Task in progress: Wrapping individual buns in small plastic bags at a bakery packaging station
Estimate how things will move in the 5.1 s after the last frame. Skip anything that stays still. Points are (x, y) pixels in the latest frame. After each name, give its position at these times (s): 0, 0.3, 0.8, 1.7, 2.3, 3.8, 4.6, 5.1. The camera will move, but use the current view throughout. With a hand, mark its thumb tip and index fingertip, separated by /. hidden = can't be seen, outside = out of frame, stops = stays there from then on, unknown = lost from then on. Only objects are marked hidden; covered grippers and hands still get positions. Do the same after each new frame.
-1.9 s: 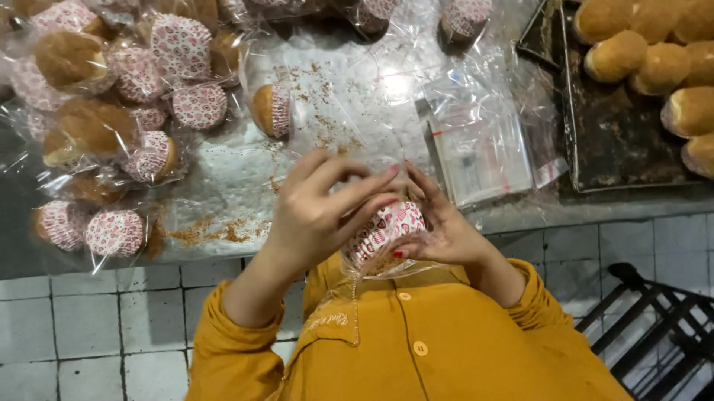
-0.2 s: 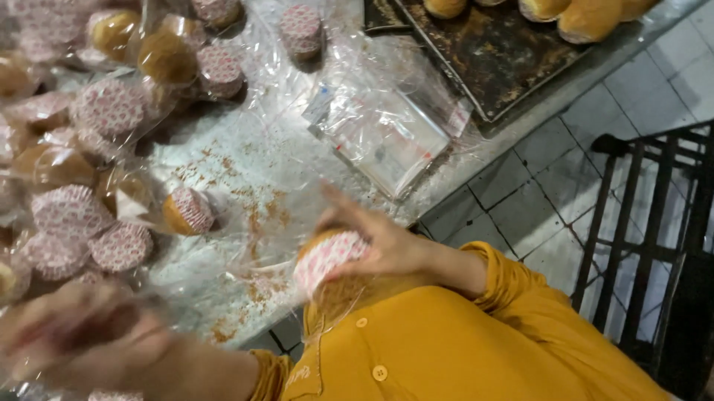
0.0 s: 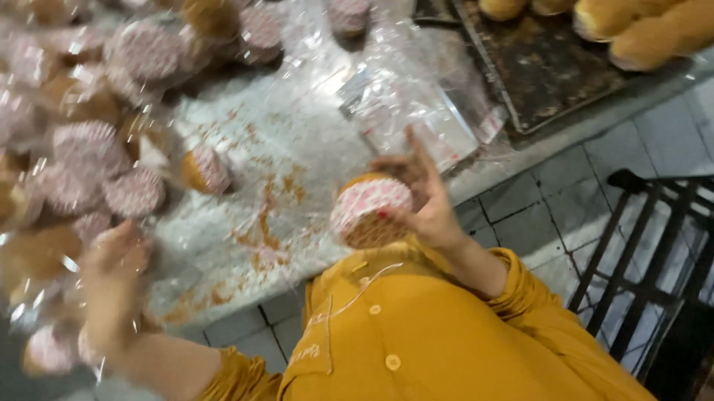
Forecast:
bagged bun in pink patterned paper cup: (371, 209) (349, 226) (352, 211) (287, 163) (328, 214) hidden hidden hidden
bagged bun in pink patterned paper cup: (349, 16) (349, 16) (349, 16) hidden hidden (338, 2) (325, 222) (335, 267)
left hand: (125, 260)/(121, 258) (303, 215)/(291, 185) (314, 218)/(295, 193) (228, 201)/(256, 193) (303, 224)/(293, 212) (254, 182)/(256, 163) (287, 253)/(245, 203) (330, 211)/(330, 208)
right hand: (382, 209)/(406, 129) (358, 233)/(382, 134) (406, 176)/(394, 175) (364, 130)/(343, 137) (352, 197)/(344, 181) (329, 28)/outside (351, 232)/(340, 169) (358, 287)/(326, 206)

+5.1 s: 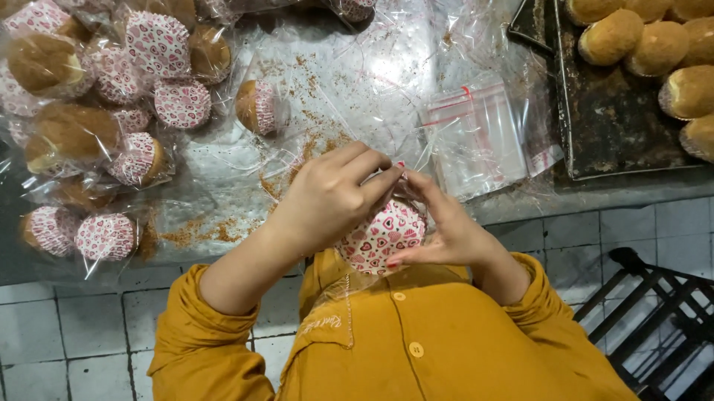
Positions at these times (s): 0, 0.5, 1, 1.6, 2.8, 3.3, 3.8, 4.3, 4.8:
bagged bun in pink patterned paper cup: (382, 234) (399, 190) (383, 188) (344, 113) (366, 155) (120, 31) hidden hidden hidden
bagged bun in pink patterned paper cup: (258, 107) (258, 107) (258, 107) (258, 107) (258, 107) (258, 107) (267, 106) (370, 135) (388, 171)
left hand: (391, 179)/(392, 177) (141, 160)/(149, 154) (342, 215)/(356, 189) (289, 160)/(322, 157) (370, 189)/(348, 168) (85, 27)/(129, 13) (299, 122)/(262, 80) (367, 187)/(334, 139) (379, 213)/(352, 148)
right hand: (387, 263)/(386, 174) (419, 196)/(444, 129) (472, 176)/(457, 175) (435, 136)/(413, 135) (377, 155)/(374, 155) (385, 163)/(381, 142) (370, 173)/(367, 158) (409, 135)/(370, 126) (429, 183)/(414, 134)

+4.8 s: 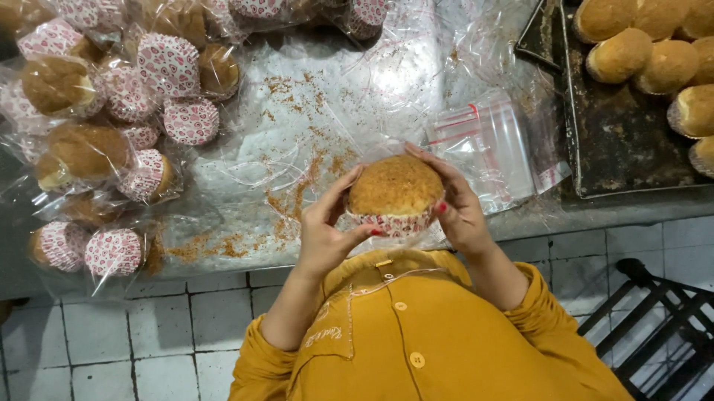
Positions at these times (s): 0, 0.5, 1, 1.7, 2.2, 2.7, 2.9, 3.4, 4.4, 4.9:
bagged bun in pink patterned paper cup: (394, 195) (389, 210) (365, 200) (380, 262) (397, 226) (378, 199) (372, 204) (350, 168) (349, 186) (305, 145)
left hand: (385, 237)/(358, 170) (351, 214)/(361, 197) (294, 185)/(312, 175) (396, 193)/(391, 183) (206, 178)/(192, 157) (353, 203)/(370, 187) (328, 215)/(336, 210) (330, 198)/(323, 180) (334, 186)/(327, 185) (309, 216)/(309, 203)
right hand: (436, 208)/(420, 157) (436, 192)/(421, 172) (413, 224)/(404, 153) (382, 295)/(394, 179) (404, 242)/(445, 148) (442, 183)/(426, 178) (448, 201)/(442, 190) (397, 187)/(396, 171) (377, 173)/(382, 160) (283, 137)/(289, 132)

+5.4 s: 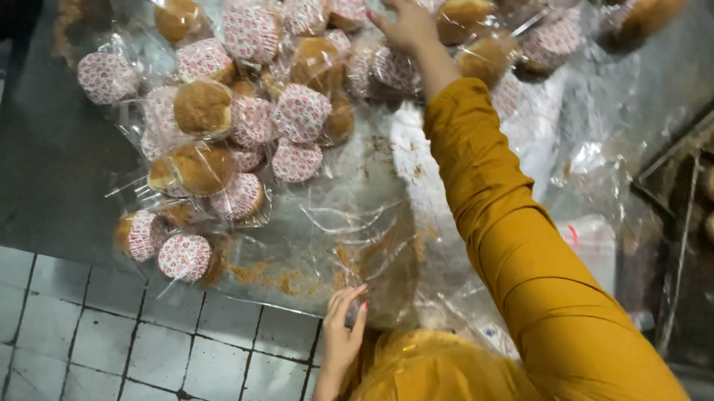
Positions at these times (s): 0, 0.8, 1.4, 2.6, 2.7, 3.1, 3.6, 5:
bagged bun in pink patterned paper cup: hidden (366, 201) (461, 318) (509, 381) (507, 371) (504, 387) (477, 372) (412, 263)
bagged bun in pink patterned paper cup: hidden (415, 207) hidden (479, 308) stops
bagged bun in pink patterned paper cup: hidden (396, 174) (446, 243) stops
bagged bun in pink patterned paper cup: hidden (312, 233) (353, 296) stops
left hand: (361, 304)/(364, 287) (385, 220)/(354, 181) (466, 359)/(428, 291) (289, 282)/(278, 276) (310, 294)/(292, 274) (487, 359)/(502, 340) (439, 354)/(461, 322) (377, 262)/(366, 231)

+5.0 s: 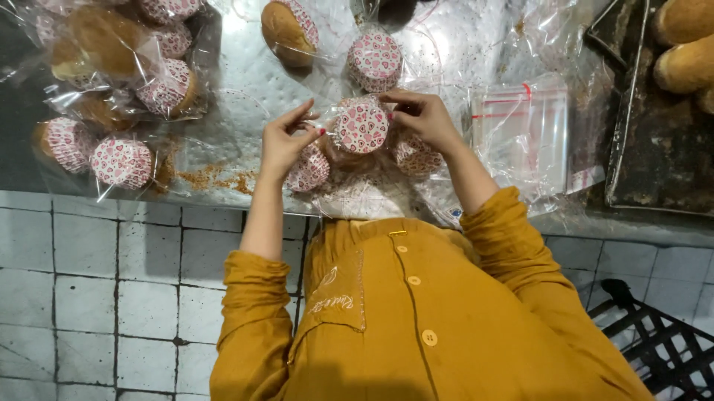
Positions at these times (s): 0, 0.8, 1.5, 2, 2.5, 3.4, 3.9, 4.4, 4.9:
bagged bun in pink patterned paper cup: (360, 126) (387, 156) hidden hidden hidden hidden hidden hidden hidden
bagged bun in pink patterned paper cup: (417, 153) (417, 153) (413, 149) (415, 148) (413, 127) (448, 177) (445, 220) (458, 174) (450, 146)
left hand: (325, 133)/(309, 100) (380, 159)/(368, 131) (381, 141)/(381, 96) (407, 175)/(392, 136) (385, 138)/(389, 125) (419, 192)/(396, 113) (474, 137)/(473, 131) (231, 80)/(215, 49) (417, 137)/(432, 122)
right hand: (383, 121)/(382, 97) (398, 138)/(394, 127) (401, 190)/(418, 129) (427, 158)/(452, 118) (499, 156)/(554, 99) (443, 194)/(500, 107) (424, 243)/(469, 136) (465, 181)/(527, 104) (507, 150)/(489, 145)

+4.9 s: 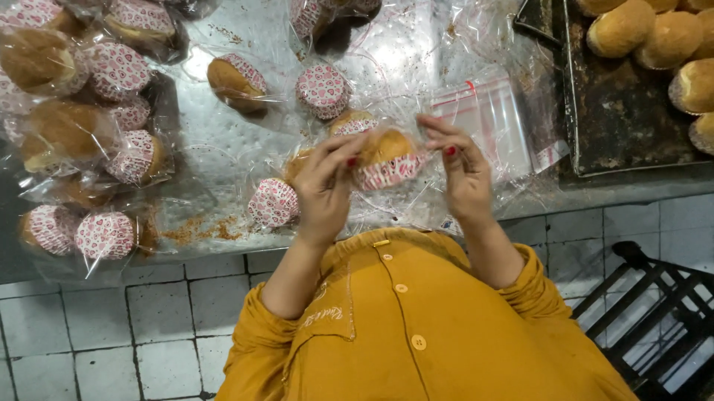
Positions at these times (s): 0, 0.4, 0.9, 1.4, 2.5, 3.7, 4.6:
bagged bun in pink patterned paper cup: (386, 159) (377, 154) (371, 166) (371, 150) hidden hidden hidden
bagged bun in pink patterned paper cup: (322, 90) (322, 90) (322, 90) (322, 90) (322, 90) (389, 174) (391, 240)
left hand: (354, 158)/(364, 141) (311, 147)/(334, 147) (349, 186)/(341, 163) (353, 161)/(349, 152) (282, 113)/(279, 94) (389, 206)/(362, 156) (417, 151)/(416, 134)
right hand: (446, 150)/(430, 149) (446, 138)/(426, 133) (409, 178)/(407, 159) (395, 142)/(402, 129) (358, 147)/(371, 98) (393, 200)/(454, 122) (397, 280)/(406, 132)

